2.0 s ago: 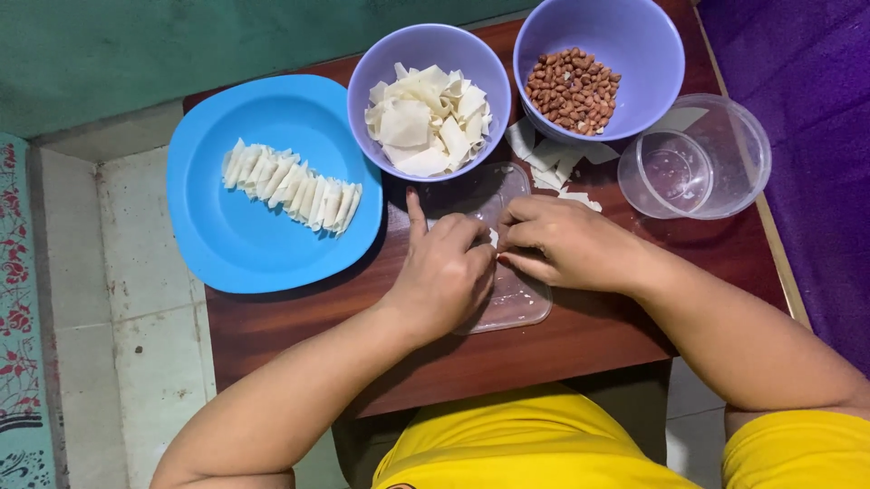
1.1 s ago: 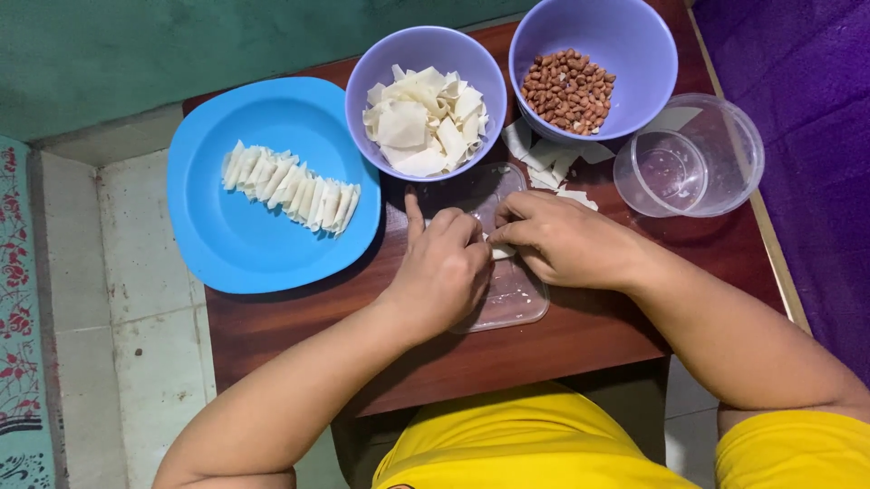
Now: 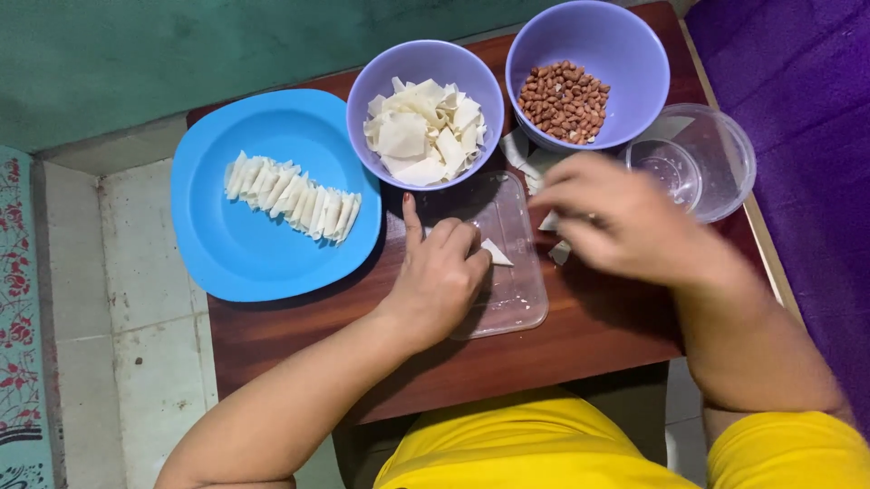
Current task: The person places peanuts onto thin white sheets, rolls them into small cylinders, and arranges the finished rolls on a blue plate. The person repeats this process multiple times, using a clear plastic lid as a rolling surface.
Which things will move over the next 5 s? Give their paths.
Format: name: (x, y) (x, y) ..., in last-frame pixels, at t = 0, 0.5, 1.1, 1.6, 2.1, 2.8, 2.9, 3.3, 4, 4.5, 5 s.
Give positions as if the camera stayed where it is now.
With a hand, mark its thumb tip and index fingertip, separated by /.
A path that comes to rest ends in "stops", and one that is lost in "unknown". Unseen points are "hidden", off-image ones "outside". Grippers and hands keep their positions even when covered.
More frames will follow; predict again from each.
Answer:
left hand: (479, 259)/(479, 259) (460, 262)/(477, 258) (478, 265)/(482, 257) (479, 265)/(483, 257) (480, 262)/(481, 256) (486, 261)/(489, 252) (482, 258)/(484, 251) (484, 255)/(479, 256) (491, 256)/(490, 254) (482, 249)/(478, 247) (481, 254)/(482, 248)
right hand: (558, 220)/(530, 203) (683, 188)/(644, 171) (545, 253)/(506, 251) (542, 258)/(512, 257) (544, 253)/(505, 250) (510, 267)/(510, 257) (507, 262)/(511, 255) (506, 258)/(512, 255) (521, 238)/(512, 230) (505, 252)/(507, 247) (511, 251)/(506, 241)

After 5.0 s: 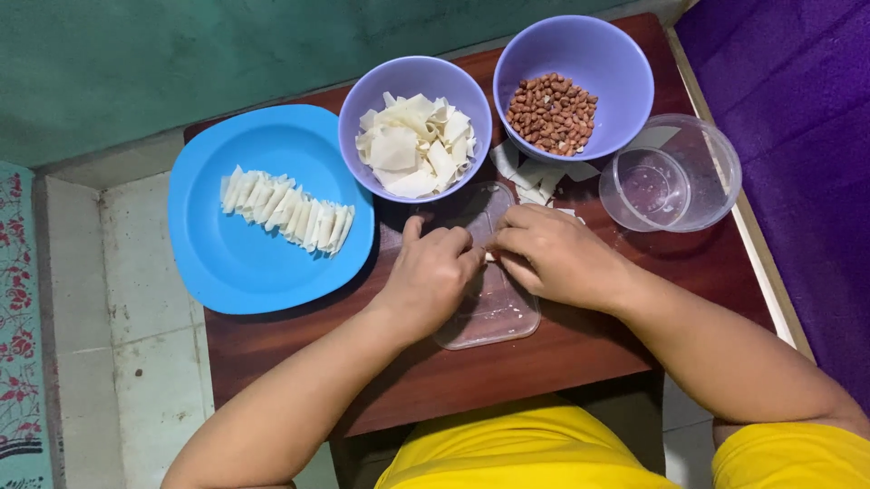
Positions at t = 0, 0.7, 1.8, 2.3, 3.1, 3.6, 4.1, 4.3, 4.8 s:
thin white wrapper sheet: (488, 255) (493, 263) (492, 264) (489, 285) (232, 178) stops
left hand: (474, 262)/(475, 256) (476, 273)/(480, 278) (489, 279)/(491, 247) (483, 298)/(494, 264) (226, 190)/(225, 177) (231, 196)/(246, 182) (243, 197)/(253, 187) (242, 195)/(253, 186) (235, 192)/(245, 180)
right hand: (503, 259)/(498, 250) (496, 268)/(473, 246) (488, 269)/(483, 265) (489, 288)/(480, 284) (488, 276)/(475, 255) stops

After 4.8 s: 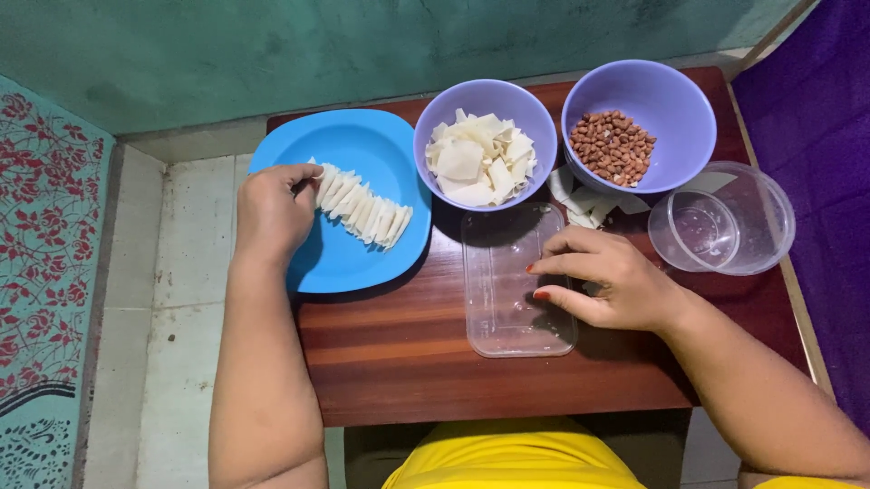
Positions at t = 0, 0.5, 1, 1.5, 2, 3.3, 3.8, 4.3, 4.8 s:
left hand: (307, 182)/(318, 172) (319, 182)/(329, 178) (319, 183)/(328, 180) (432, 171)/(438, 161) (480, 115)/(479, 116) (499, 263)/(512, 252) (505, 280)/(514, 253) (506, 285)/(508, 244) (517, 291)/(519, 284)
right hand: (538, 289)/(530, 275) (540, 287)/(532, 273) (539, 285)/(533, 273) (543, 275)/(537, 270) (551, 274)/(548, 269) (537, 270)/(527, 263) (530, 280)/(521, 268) (527, 279)/(517, 277) (526, 268)/(523, 260)

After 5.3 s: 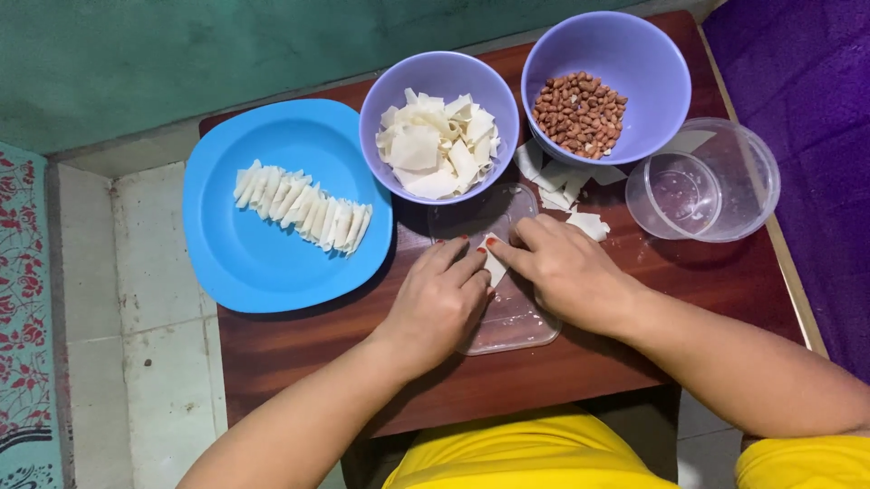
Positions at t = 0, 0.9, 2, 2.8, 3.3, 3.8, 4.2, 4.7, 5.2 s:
right hand: (526, 255)/(497, 246) (528, 252)/(497, 245) (571, 242)/(542, 217) (590, 133)/(567, 111) (618, 73)/(598, 69) (610, 89)/(590, 90) (636, 101)/(606, 113) (581, 95)/(552, 94) (559, 106)/(549, 108)

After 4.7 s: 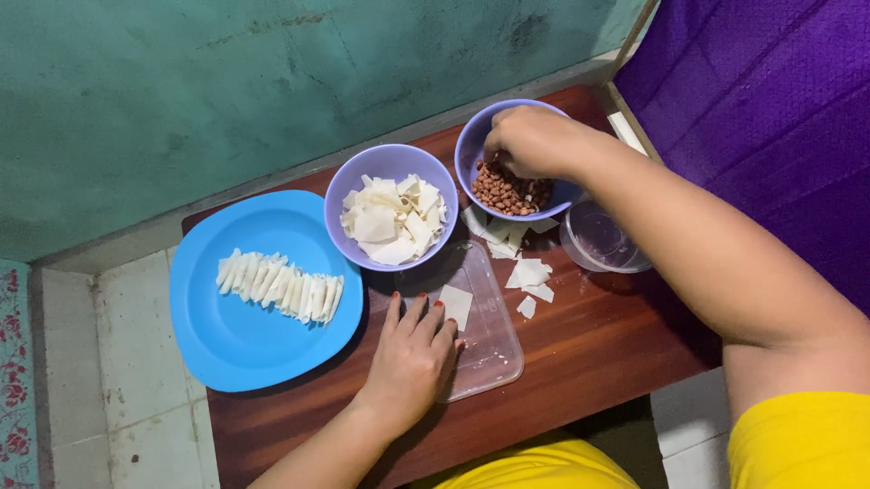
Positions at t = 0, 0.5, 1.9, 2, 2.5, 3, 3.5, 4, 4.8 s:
left hand: (455, 341)/(451, 321) (454, 340)/(451, 324) (455, 329)/(452, 320) (456, 327)/(451, 320) (455, 330)/(451, 319) (451, 321)/(448, 316) stops
right hand: (510, 159)/(487, 161) (492, 172)/(486, 173) (467, 320)/(469, 319) (467, 332)/(467, 319) (467, 318)/(465, 315) (468, 325)/(466, 318) (462, 321)/(462, 316) (462, 319)/(462, 316) (471, 316)/(460, 312)

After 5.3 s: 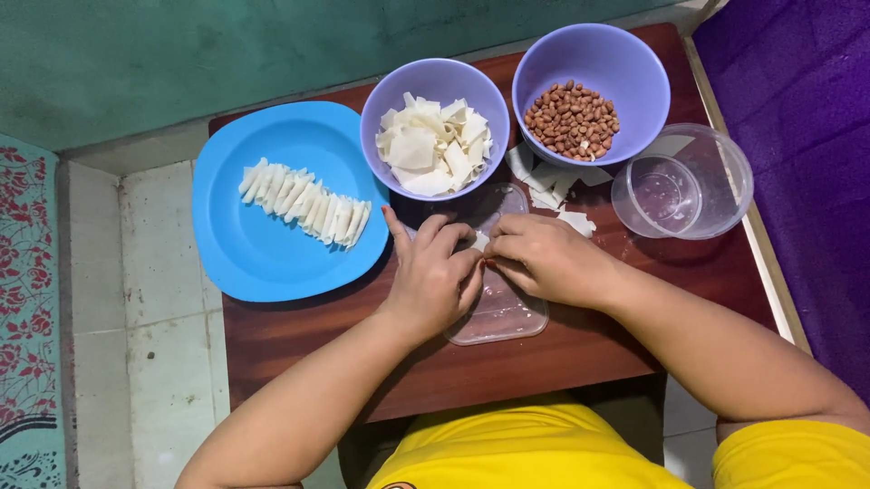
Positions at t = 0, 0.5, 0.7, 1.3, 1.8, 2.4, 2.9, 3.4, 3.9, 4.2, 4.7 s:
left hand: (480, 261)/(476, 259) (479, 261)/(476, 258) (480, 260)/(475, 257) (478, 257)/(474, 255) (479, 256)/(475, 254) (477, 254)/(474, 250) (473, 252)/(471, 248) (473, 250)/(473, 243) (467, 252)/(469, 245) (469, 251)/(467, 244) (471, 253)/(472, 250)
right hand: (495, 262)/(493, 256) (494, 261)/(496, 256) (492, 261)/(497, 257) (495, 258)/(495, 256) (495, 254)/(494, 251) (496, 252)/(490, 245) (495, 251)/(490, 245) (493, 250)/(487, 244) (694, 180)/(654, 164) (675, 211)/(640, 200) (526, 236)/(498, 233)

